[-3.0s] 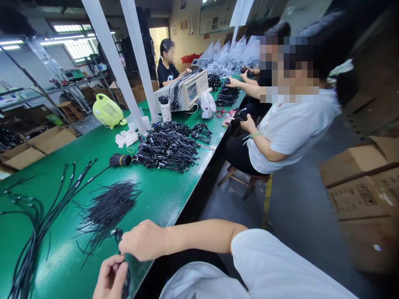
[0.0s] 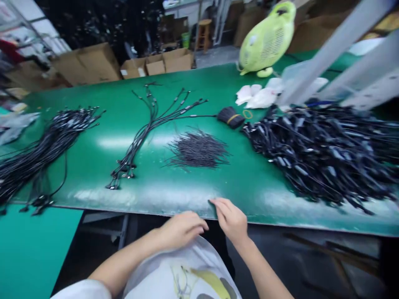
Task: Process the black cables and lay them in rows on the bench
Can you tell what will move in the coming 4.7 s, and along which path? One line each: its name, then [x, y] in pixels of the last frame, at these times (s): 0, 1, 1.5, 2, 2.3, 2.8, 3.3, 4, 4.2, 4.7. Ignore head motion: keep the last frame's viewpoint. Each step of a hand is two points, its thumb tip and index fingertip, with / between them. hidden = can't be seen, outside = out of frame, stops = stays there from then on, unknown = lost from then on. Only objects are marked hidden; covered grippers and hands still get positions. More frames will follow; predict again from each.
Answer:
black cable: [213, 205] [290, 180] hidden hidden hidden hidden hidden hidden hidden hidden
black cable: hidden hidden hidden hidden hidden [93, 178] [67, 116] [198, 194] [186, 202] [167, 177]
right hand: [217, 207]/[207, 201] [304, 188]/[301, 181] [360, 157]/[371, 145] [227, 172]/[216, 164] [185, 177]/[181, 178] [106, 138]/[105, 138] [85, 40]/[111, 42] [205, 205]/[212, 206] [231, 193]/[229, 190] [230, 209]/[232, 211]

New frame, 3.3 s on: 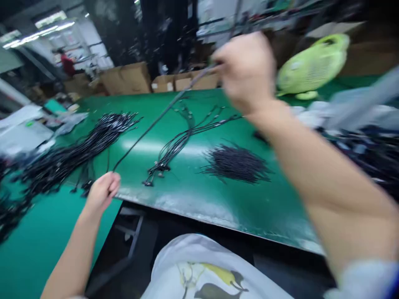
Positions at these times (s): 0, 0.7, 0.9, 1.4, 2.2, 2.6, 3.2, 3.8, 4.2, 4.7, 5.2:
black cable: [159, 119] [256, 201] [244, 207] [224, 180] [241, 191] [240, 200] [249, 228] [260, 238] [257, 237] [254, 233] [256, 231]
right hand: [211, 70]/[208, 69] [266, 213]/[271, 217] [291, 207]/[285, 204] [293, 223]/[291, 226] [256, 191]/[248, 194] [259, 189]/[243, 189] [255, 189]/[234, 198] [262, 188]/[244, 202] [261, 190]/[249, 205] [261, 188]/[257, 203] [249, 189]/[243, 191]

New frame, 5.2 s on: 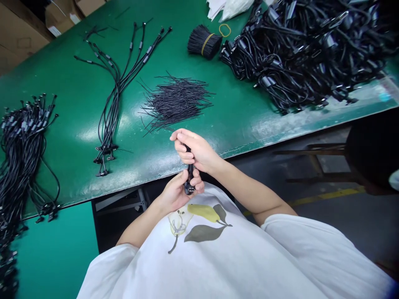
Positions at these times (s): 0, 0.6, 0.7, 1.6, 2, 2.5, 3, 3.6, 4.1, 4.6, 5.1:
black cable: [190, 172] [159, 150] [158, 149] [182, 192] [182, 176] [182, 173] [171, 158] [173, 136] [180, 144] [187, 151] [176, 137]
black twist tie: hidden hidden hidden hidden hidden hidden [191, 101] [175, 145] hidden hidden hidden
left hand: [190, 168]/[197, 175] [157, 148]/[164, 150] [156, 148]/[165, 149] [183, 197]/[177, 201] [180, 177]/[174, 187] [181, 174]/[178, 184] [168, 164]/[170, 173] [167, 145]/[175, 139] [171, 156]/[176, 157] [183, 161]/[184, 163] [175, 153]/[185, 153]
right hand: [175, 134]/[173, 139] [170, 167]/[163, 156] [169, 165]/[164, 156] [184, 200]/[192, 190] [180, 186]/[191, 175] [188, 173]/[189, 172] [192, 103]/[186, 106] [176, 143]/[173, 145] [172, 159]/[173, 155] [182, 160]/[186, 159] [177, 138]/[179, 146]

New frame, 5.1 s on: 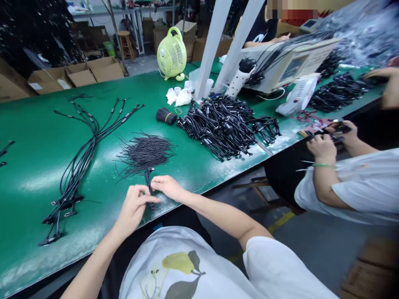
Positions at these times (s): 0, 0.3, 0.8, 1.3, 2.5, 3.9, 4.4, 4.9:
black cable: [149, 183] [140, 203] [147, 186] [142, 186] hidden hidden hidden hidden
black cable: hidden hidden hidden hidden hidden [55, 205] [86, 151] [115, 176]
left hand: [148, 198]/[157, 197] [137, 187]/[149, 192] [147, 196]/[149, 185] [145, 184]/[146, 178] [68, 192]/[66, 185] [34, 244]/[43, 249] [18, 241]/[16, 267] [113, 201]/[112, 209]
right hand: [150, 184]/[152, 191] [147, 200]/[151, 206] [146, 192]/[154, 200] [149, 196]/[148, 177] unknown

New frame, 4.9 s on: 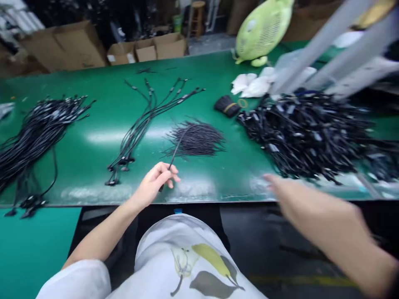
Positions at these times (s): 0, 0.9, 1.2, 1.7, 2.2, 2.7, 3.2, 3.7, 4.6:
black cable: [176, 149] [179, 162] [186, 169] [197, 174] [199, 189] [198, 208] [195, 214] [189, 199] [184, 176]
left hand: [172, 171]/[167, 178] [149, 159]/[159, 158] [174, 174]/[180, 166] [189, 180]/[193, 195] [202, 201]/[194, 212] [196, 202]/[195, 216] [197, 216]/[189, 224] [188, 203]/[183, 210] [183, 182]/[185, 187]
right hand: [267, 192]/[260, 183] [246, 181]/[237, 174] [223, 207]/[219, 207] [204, 171]/[203, 181] [201, 179]/[197, 179] [203, 184]/[200, 194] [200, 216]/[203, 217] [195, 204]/[195, 203] [224, 143]/[222, 145]

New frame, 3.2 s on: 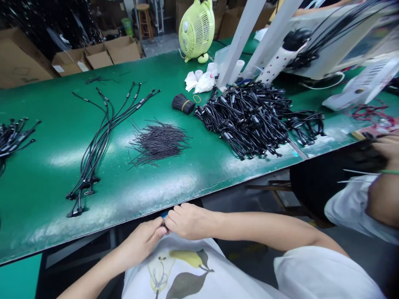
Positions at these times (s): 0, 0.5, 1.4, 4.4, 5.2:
black cable: [165, 223] [161, 207] [148, 187] [160, 186] [171, 192]
left hand: [166, 225]/[161, 235] [160, 212]/[156, 221] [145, 194]/[152, 198] unknown
right hand: [170, 224]/[174, 223] [167, 210]/[168, 209] [184, 142]/[183, 144] [169, 192]/[171, 199] [177, 191]/[181, 184]

